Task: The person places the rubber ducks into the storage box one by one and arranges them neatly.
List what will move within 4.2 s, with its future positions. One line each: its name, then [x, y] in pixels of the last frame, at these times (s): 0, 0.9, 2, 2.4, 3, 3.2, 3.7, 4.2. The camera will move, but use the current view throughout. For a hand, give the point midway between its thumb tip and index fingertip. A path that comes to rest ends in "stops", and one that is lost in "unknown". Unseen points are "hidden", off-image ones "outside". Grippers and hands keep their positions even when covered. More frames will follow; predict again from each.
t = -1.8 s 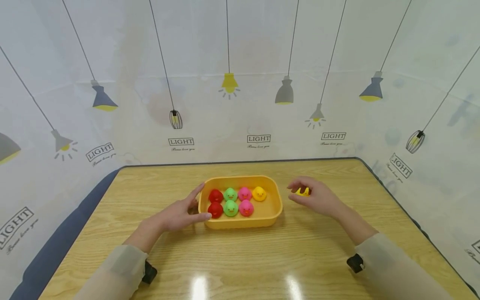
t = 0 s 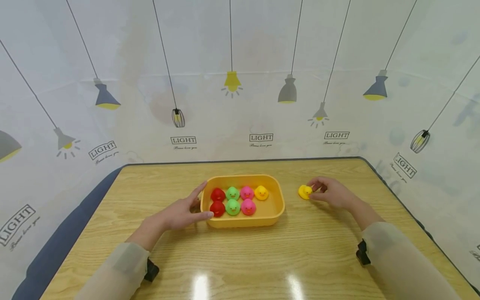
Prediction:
yellow rubber duck: [305, 193] [299, 185] [271, 196] [265, 201] [264, 207] stops
right hand: [305, 190] [300, 185] [271, 194] [267, 199] [266, 204] stops

